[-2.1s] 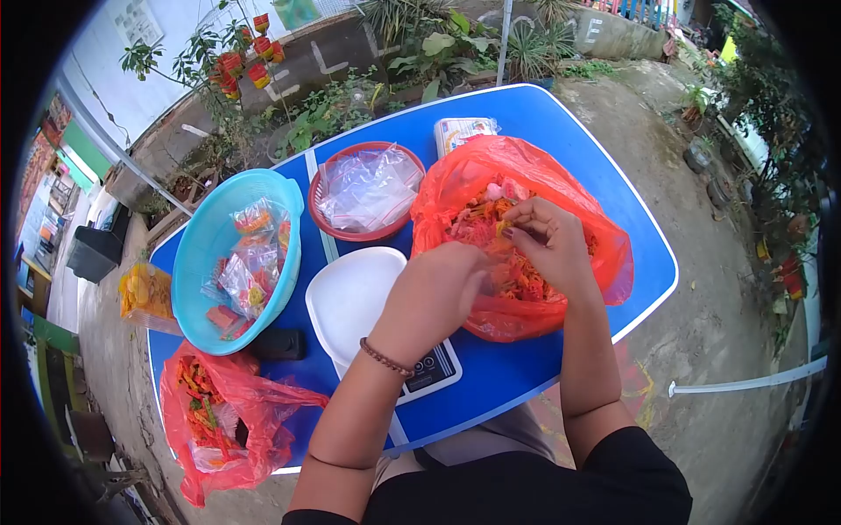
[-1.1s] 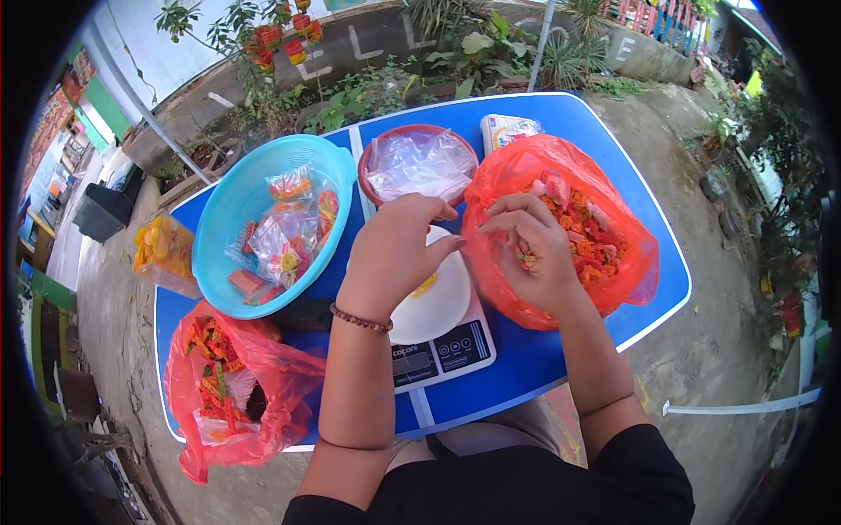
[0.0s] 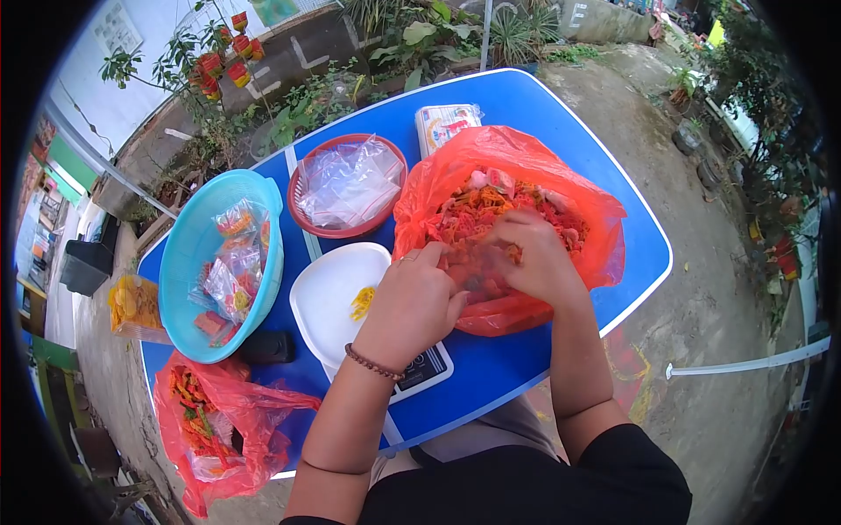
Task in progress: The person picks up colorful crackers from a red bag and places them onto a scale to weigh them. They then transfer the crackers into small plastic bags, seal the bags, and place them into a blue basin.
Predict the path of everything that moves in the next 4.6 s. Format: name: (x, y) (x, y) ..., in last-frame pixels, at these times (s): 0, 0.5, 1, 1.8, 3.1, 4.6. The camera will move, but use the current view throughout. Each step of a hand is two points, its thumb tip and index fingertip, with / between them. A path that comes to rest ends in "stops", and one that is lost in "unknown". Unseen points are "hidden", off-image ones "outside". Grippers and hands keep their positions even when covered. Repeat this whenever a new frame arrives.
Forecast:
left hand: (456, 301)/(450, 294) (452, 304)/(444, 252) (453, 301)/(448, 284) (409, 278)/(405, 256) (431, 269)/(429, 256) (412, 270)/(425, 246)
right hand: (495, 261)/(487, 250) (507, 251)/(500, 234) (502, 261)/(489, 252) (429, 269)/(428, 257) (471, 275)/(465, 263) (503, 243)/(495, 225)

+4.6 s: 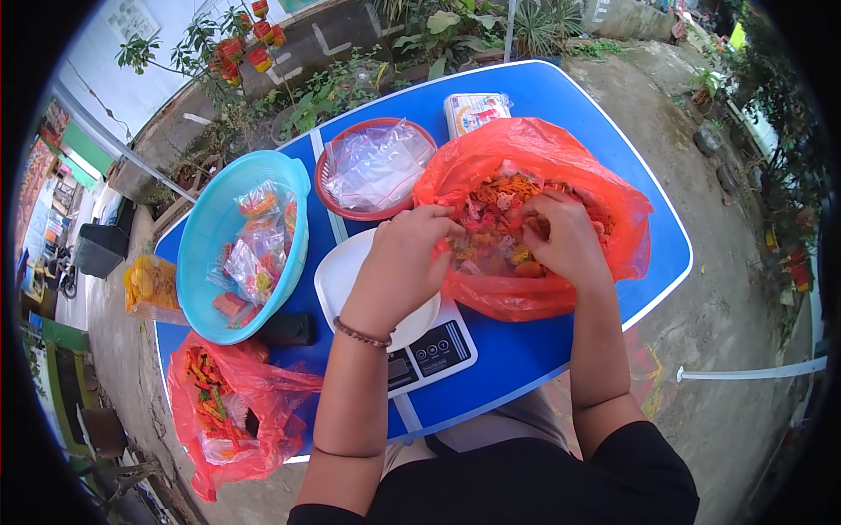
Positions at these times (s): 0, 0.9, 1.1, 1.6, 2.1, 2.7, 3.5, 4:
green cracker: hidden hidden hidden (464, 240) (360, 283) stops
small clear zip bag: hidden hidden hidden hidden hidden (361, 203) (378, 227) (359, 312)
left hand: (442, 255)/(456, 231) (438, 243)/(452, 227) (424, 236)/(440, 219) (443, 246)/(446, 232) (336, 295)/(332, 286) (345, 256)/(346, 237) (377, 232)/(379, 220) (372, 316)/(355, 305)
right hand: (532, 232)/(525, 213) (488, 247)/(470, 238) (503, 223)/(491, 211) (483, 242)/(478, 232) (381, 281)/(375, 273) (392, 220)/(378, 212) (399, 237)/(385, 219) (378, 319)/(369, 315)

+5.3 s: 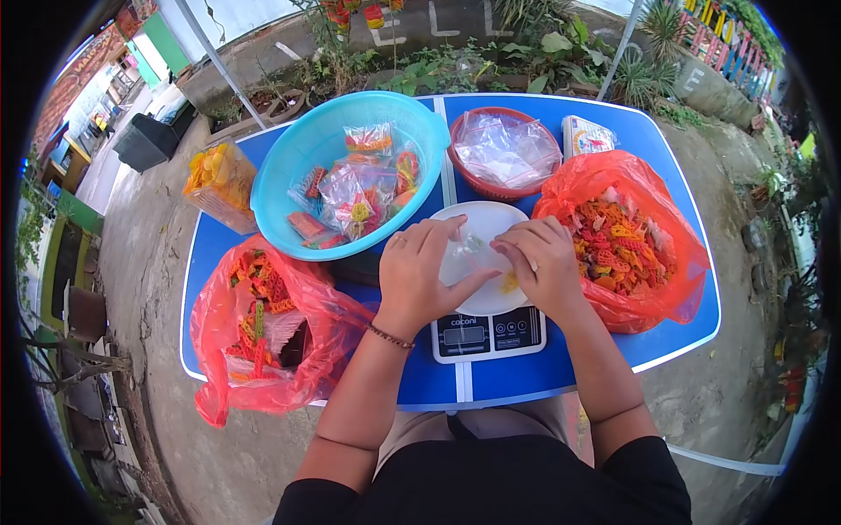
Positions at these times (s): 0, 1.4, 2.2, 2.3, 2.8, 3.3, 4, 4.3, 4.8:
yellow cracker: (509, 282) (509, 282) (509, 282) (509, 282) (514, 250) (490, 256) (492, 265) (486, 260) (496, 262)
green cracker: (472, 244) (514, 234) hidden hidden hidden hidden hidden hidden hidden
small clear zip bag: (472, 256) (473, 248) (483, 264) (473, 259) (476, 252) (483, 268) (488, 265) (483, 259) (493, 262)
left hand: (488, 272)/(461, 221) (490, 267)/(469, 216) (500, 276)/(484, 229) (497, 268)/(476, 223) (496, 268)/(474, 223) (499, 278)/(490, 230) (502, 282)/(494, 245) (496, 276)/(490, 235) (494, 274)/(492, 247)
right hand: (504, 249)/(503, 239) (522, 241)/(525, 213) (503, 263)/(501, 249) (520, 267)/(515, 248) (525, 267)/(525, 245) (503, 269)/(504, 262) (511, 261)/(506, 242) (513, 258)/(510, 239) (523, 247)/(524, 245)

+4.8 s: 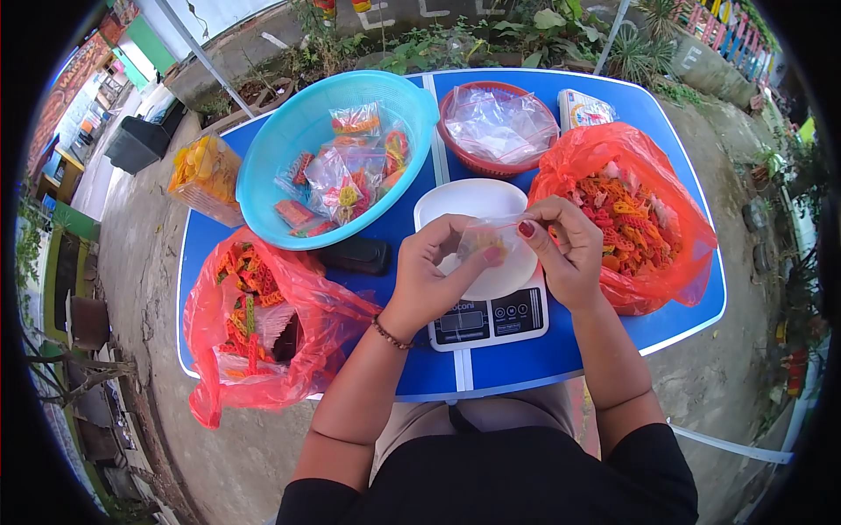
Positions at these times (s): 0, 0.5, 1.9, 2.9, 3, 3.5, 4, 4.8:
yellow cracker: (490, 244) (501, 259) (498, 258) (473, 188) (453, 191) hidden hidden hidden
pinkish-red cracker: hidden (499, 276) hidden (467, 218) (442, 214) hidden hidden hidden
green cracker: hidden (478, 270) hidden (454, 189) (435, 185) hidden hidden hidden
small clear zip bag: (489, 243) (494, 258) (497, 259) (468, 195) (450, 190) (350, 182) hidden hidden
left hand: (490, 255)/(487, 227) (472, 234)/(470, 232) (487, 249)/(482, 243) (443, 226)/(456, 203) (423, 219)/(434, 197) (337, 202)/(340, 183) (395, 204)/(384, 175) (594, 230)/(600, 223)
right hand: (521, 226)/(522, 224) (524, 232)/(525, 231) (508, 246)/(523, 249) (501, 229)/(492, 199) (489, 238)/(474, 200) (383, 212)/(362, 178) (447, 213)/(437, 189) (617, 227)/(614, 216)

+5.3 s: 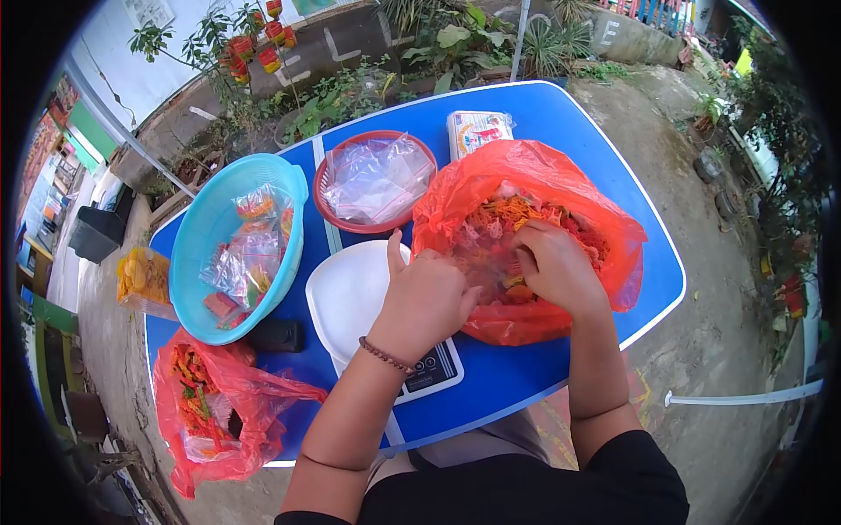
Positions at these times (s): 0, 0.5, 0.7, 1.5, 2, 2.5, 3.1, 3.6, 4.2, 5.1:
orange-red cracker: hidden hidden hidden hidden (459, 270) (390, 304) (372, 308) stops
left hand: (468, 293)/(453, 299) (458, 306)/(456, 290) (457, 307)/(455, 294) (462, 283)/(463, 273) (426, 273)/(431, 264) (382, 296)/(385, 289) (389, 267)/(395, 256) (469, 301)/(474, 298) (462, 309)/(463, 302) (416, 280)/(425, 272)
right hand: (522, 253)/(517, 247) (514, 252)/(510, 248) (521, 245)/(511, 236) (496, 279)/(488, 269) (483, 275)/(470, 259) (434, 323)/(404, 304) (468, 277)/(450, 267) (507, 291)/(496, 279) (497, 302)/(494, 289) (483, 279)/(474, 269)

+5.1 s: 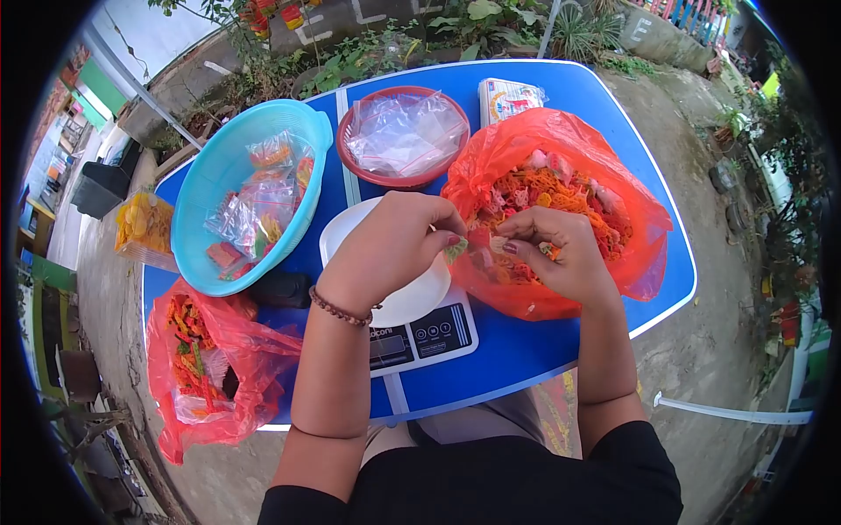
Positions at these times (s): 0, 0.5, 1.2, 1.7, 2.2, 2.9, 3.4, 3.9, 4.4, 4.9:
green cracker: (455, 249) (404, 246) (397, 246) stops
pale beige cracker: (499, 244) hidden hidden hidden (423, 272) (423, 272) (423, 272) hidden hidden hidden
small clear zip bag: hidden hidden hidden hidden hidden (397, 164) (397, 165) (370, 262) (376, 298) (374, 293)
left hand: (444, 238)/(453, 231) (401, 233)/(404, 225) (410, 227)/(416, 214) (460, 240)/(465, 227) (424, 203)/(424, 189) (386, 182)/(390, 158) (404, 178)/(399, 156) (351, 265)/(346, 244) (389, 307)/(382, 262) (395, 305)/(375, 255)
right hand: (512, 245)/(505, 233) (453, 291)/(439, 279) (459, 272)/(438, 248) (475, 263)/(473, 235) (485, 250)/(492, 232) (428, 188)/(413, 182) (419, 165)/(401, 151) (408, 263)/(383, 250) (397, 293)/(385, 284) (396, 293)/(385, 278)

